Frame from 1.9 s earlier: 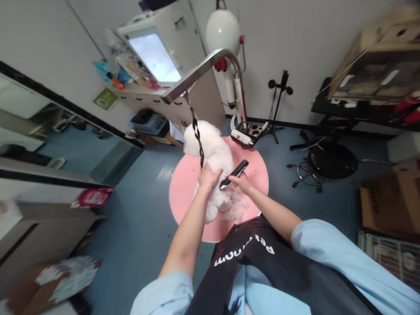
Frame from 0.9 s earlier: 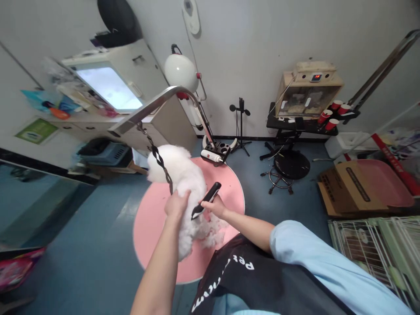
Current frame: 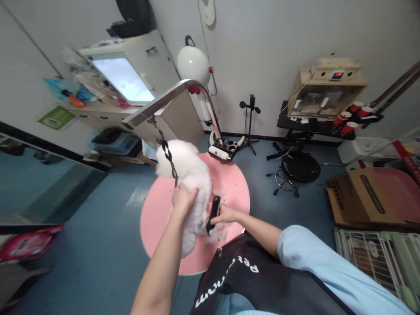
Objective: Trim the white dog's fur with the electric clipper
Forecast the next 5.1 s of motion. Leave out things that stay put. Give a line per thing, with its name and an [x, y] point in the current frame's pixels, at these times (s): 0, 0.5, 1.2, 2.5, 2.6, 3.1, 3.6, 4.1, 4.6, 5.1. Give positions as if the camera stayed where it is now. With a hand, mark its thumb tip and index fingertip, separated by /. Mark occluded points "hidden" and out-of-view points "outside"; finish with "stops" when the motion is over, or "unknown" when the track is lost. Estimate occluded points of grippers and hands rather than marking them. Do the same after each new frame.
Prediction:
black and white electric clipper: [213, 214] [215, 170] [219, 177] [219, 178] [219, 179] [222, 184] [220, 188] [220, 189] [220, 189] [219, 198]
right hand: [210, 221]/[211, 214] [205, 175]/[209, 173] [211, 179]/[213, 180] [214, 178]/[217, 179] [213, 179]/[217, 179] [215, 182]/[218, 185] [215, 186]/[219, 188] [213, 190]/[216, 192] [213, 188]/[216, 190] [213, 200]/[213, 198]

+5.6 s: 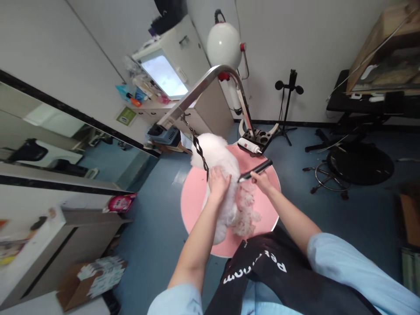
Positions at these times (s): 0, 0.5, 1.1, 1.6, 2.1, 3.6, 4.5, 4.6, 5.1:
black and white electric clipper: [255, 171] [226, 151] [229, 154] [238, 155] [236, 158] [247, 159] [247, 176] [250, 177] [249, 165]
left hand: [229, 177]/[218, 168] [225, 183]/[226, 182] [225, 184]/[227, 183] [226, 185]/[227, 184] [226, 185]/[227, 184] [227, 183]/[227, 183] [226, 183]/[225, 178] [227, 181]/[224, 175] [231, 170]/[216, 165]
right hand: [246, 174]/[250, 176] [226, 159]/[225, 152] [227, 163]/[227, 158] [232, 161]/[233, 158] [232, 164]/[234, 160] [242, 161]/[244, 163] [243, 177]/[243, 177] [246, 177]/[246, 177] [243, 168]/[245, 166]

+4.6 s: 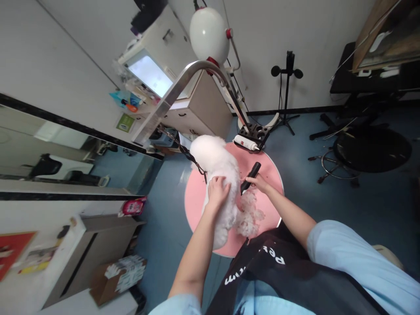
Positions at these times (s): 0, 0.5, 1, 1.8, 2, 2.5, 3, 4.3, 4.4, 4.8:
black and white electric clipper: [251, 177] [248, 164] [250, 165] [254, 172] [252, 169] [253, 173] [250, 181] [254, 184] [249, 188] [254, 170]
left hand: [227, 182]/[224, 177] [229, 170]/[214, 166] [229, 173]/[214, 168] [228, 173]/[214, 169] [228, 173]/[213, 168] [228, 173]/[213, 169] [227, 174]/[214, 171] [225, 173]/[214, 172] stops
right hand: [245, 177]/[246, 177] [242, 168]/[244, 165] [245, 167]/[247, 164] [248, 171]/[249, 172] [246, 170]/[247, 170] [248, 173]/[248, 175] [246, 179]/[246, 180] [248, 186]/[250, 185] [244, 190]/[246, 188] [250, 171]/[251, 170]

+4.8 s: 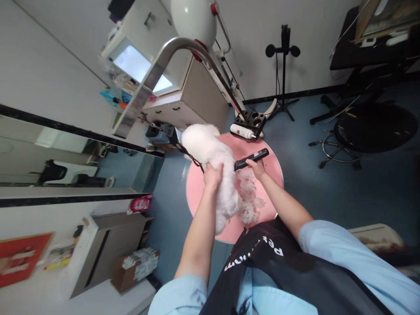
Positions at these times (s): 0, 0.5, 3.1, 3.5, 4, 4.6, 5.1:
black and white electric clipper: [251, 159] [245, 172] [206, 142] [205, 147] [200, 142] [203, 156] [203, 160]
fluffy white dog: [220, 162] [221, 166] hidden [215, 183] [218, 176] [222, 176] [222, 177]
right hand: [247, 161]/[248, 160] [242, 172]/[244, 171] [205, 148]/[209, 142] [201, 150]/[206, 145] [201, 149]/[201, 145] [205, 160]/[204, 158] [204, 164]/[204, 162]

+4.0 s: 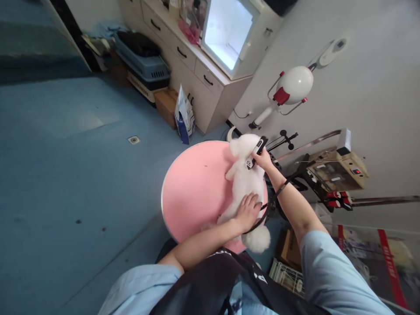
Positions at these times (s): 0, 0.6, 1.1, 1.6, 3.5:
black and white electric clipper: [257, 152] [246, 162] [243, 164] [245, 165] [256, 174]
right hand: [250, 156]/[253, 154] [244, 165]/[246, 164] [241, 167]/[243, 166] [242, 166]/[244, 165] [249, 178]/[250, 176]

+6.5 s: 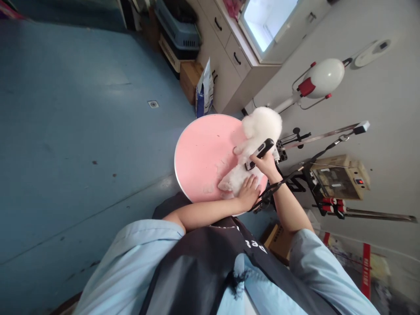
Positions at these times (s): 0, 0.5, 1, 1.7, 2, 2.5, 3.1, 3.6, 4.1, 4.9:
black and white electric clipper: [260, 154] [253, 155] [238, 166] [269, 150] [269, 140] [262, 137] [253, 138] [253, 139] [252, 142] hidden
left hand: [258, 195]/[259, 187] [261, 197]/[260, 186] [261, 198]/[260, 192] [264, 194]/[263, 183] [263, 185]/[263, 175] [261, 185]/[263, 180] [260, 184]/[262, 177] [260, 185]/[261, 177] [260, 186]/[262, 177] [256, 179]/[256, 170]
right hand: [251, 159]/[253, 159] [245, 160]/[249, 160] [232, 173]/[237, 170] [260, 151]/[265, 154] [263, 140]/[268, 141] [256, 138]/[258, 138] [249, 141]/[252, 139] stops

